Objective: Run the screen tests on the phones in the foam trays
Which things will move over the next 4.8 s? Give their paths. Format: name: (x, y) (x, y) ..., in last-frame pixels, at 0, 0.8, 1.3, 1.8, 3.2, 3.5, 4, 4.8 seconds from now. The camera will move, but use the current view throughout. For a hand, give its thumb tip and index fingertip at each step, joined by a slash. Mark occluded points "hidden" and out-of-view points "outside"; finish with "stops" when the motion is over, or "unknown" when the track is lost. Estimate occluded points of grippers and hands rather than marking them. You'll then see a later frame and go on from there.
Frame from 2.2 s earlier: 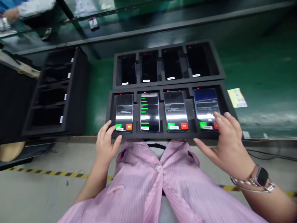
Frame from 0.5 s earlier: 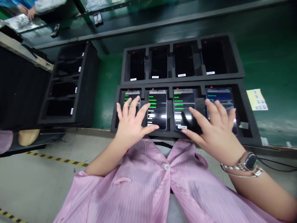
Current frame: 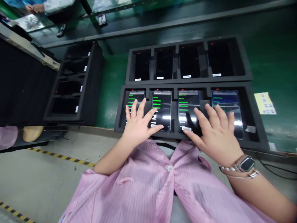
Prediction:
smartphone with lit screen: (135, 109) (135, 109) (135, 109) (135, 109) (135, 109) (129, 106) (132, 108) (132, 108)
left hand: (162, 127)/(154, 109) (134, 119)/(129, 110) (148, 121)/(140, 106) (159, 120)/(153, 105) (142, 113)/(135, 90) (131, 108)/(121, 83) (173, 137)/(172, 116) (153, 137)/(151, 125)
right hand: (185, 130)/(195, 108) (222, 133)/(239, 114) (210, 131)/(221, 108) (191, 128)/(197, 110) (231, 125)/(243, 108) (212, 128)/(224, 107) (188, 134)/(198, 111) (178, 142)/(182, 126)

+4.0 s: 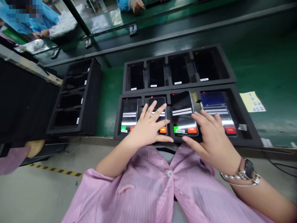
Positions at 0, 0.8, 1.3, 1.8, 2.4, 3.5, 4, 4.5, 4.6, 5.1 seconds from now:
left hand: (170, 141)/(167, 121) (152, 142)/(149, 130) (127, 138)/(122, 128) (145, 138)/(140, 125) (153, 134)/(149, 125) (128, 133)/(122, 122) (128, 133)/(120, 120) (135, 121)/(123, 101) (139, 116)/(129, 96) (137, 111)/(133, 94)
right hand: (183, 137)/(190, 114) (176, 145)/(178, 130) (204, 146)/(217, 124) (187, 144)/(191, 123) (176, 142)/(183, 119) unknown

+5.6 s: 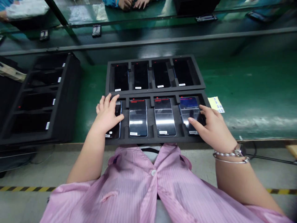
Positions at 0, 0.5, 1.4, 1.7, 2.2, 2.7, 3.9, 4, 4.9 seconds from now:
left hand: (121, 115)/(118, 96) (148, 114)/(149, 92) (148, 112)/(147, 94) (149, 111)/(146, 92) (141, 114)/(136, 97) (109, 123)/(98, 110) stops
right hand: (188, 119)/(197, 105) (186, 119)/(195, 105) (157, 126)/(166, 110) (159, 129)/(167, 113) (185, 128)/(189, 113) (195, 119)/(198, 109) (202, 120)/(205, 124) (200, 125)/(201, 125) (193, 122)/(199, 109)

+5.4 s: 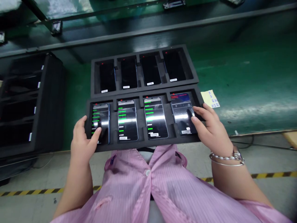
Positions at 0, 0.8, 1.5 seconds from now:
left hand: (99, 128)/(85, 115) (99, 128)/(85, 115) (130, 133)/(123, 119)
right hand: (191, 118)/(191, 108) (193, 119)/(193, 108) (156, 133)/(160, 119)

